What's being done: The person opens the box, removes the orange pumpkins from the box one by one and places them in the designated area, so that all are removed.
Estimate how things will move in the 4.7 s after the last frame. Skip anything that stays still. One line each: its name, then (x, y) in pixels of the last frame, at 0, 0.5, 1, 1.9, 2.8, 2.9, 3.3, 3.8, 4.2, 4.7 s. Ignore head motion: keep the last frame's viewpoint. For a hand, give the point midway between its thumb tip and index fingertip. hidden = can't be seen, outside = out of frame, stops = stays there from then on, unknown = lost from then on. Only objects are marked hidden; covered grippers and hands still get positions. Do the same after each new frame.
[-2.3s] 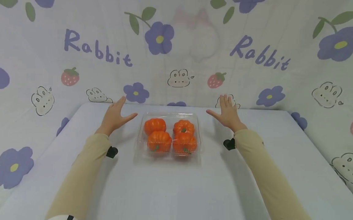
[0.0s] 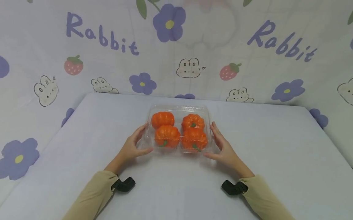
right hand: (207, 136) (207, 138) (207, 138) (208, 139) (208, 138) (208, 139) (208, 138) (209, 135) (209, 135) (212, 130)

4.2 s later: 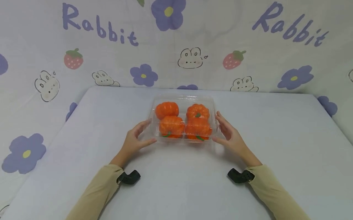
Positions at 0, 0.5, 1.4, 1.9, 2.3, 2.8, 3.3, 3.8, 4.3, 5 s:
right hand: (213, 126) (215, 121) (217, 98) (216, 91) (214, 92) (212, 96) (211, 99) (215, 95) (211, 107) (204, 121)

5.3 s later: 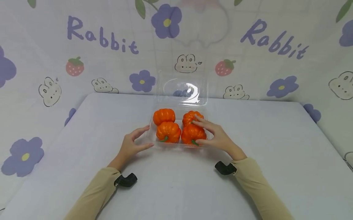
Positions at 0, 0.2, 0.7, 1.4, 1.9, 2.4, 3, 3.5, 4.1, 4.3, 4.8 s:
orange toy pumpkin: (194, 134) (194, 134) (193, 135) (193, 136) (194, 135) (196, 132) (197, 130) (198, 131) (201, 127) (203, 127) (213, 122)
right hand: (195, 130) (196, 131) (196, 132) (199, 133) (199, 132) (203, 131) (203, 125) (203, 127) (207, 122) (208, 121) (218, 118)

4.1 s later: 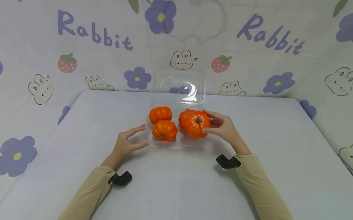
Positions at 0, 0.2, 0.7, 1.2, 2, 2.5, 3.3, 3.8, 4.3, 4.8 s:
orange toy pumpkin: (196, 124) (198, 124) (209, 119) (212, 119) (214, 121) (219, 118) (223, 120) stops
right hand: (203, 119) (204, 118) (214, 115) (217, 115) (219, 115) (224, 114) (226, 115) (226, 117) (226, 118) (227, 115)

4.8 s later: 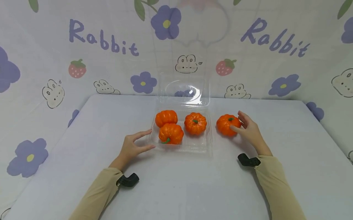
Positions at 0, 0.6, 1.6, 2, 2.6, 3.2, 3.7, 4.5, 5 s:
right hand: (232, 118) (233, 114) (219, 116) (216, 117) (205, 121) (199, 123) (200, 123) (199, 123) (198, 125)

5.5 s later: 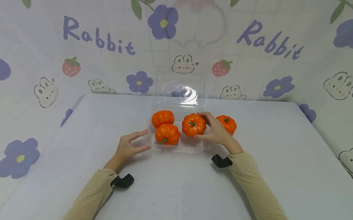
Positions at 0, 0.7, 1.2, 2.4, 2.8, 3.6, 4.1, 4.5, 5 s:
orange toy pumpkin: (194, 125) (199, 117) (205, 115) (232, 109) (241, 108) (252, 111) (252, 118) (252, 121) (251, 127)
right hand: (197, 123) (204, 116) (210, 112) (236, 107) (244, 107) (256, 110) (254, 116) (253, 119) (250, 124)

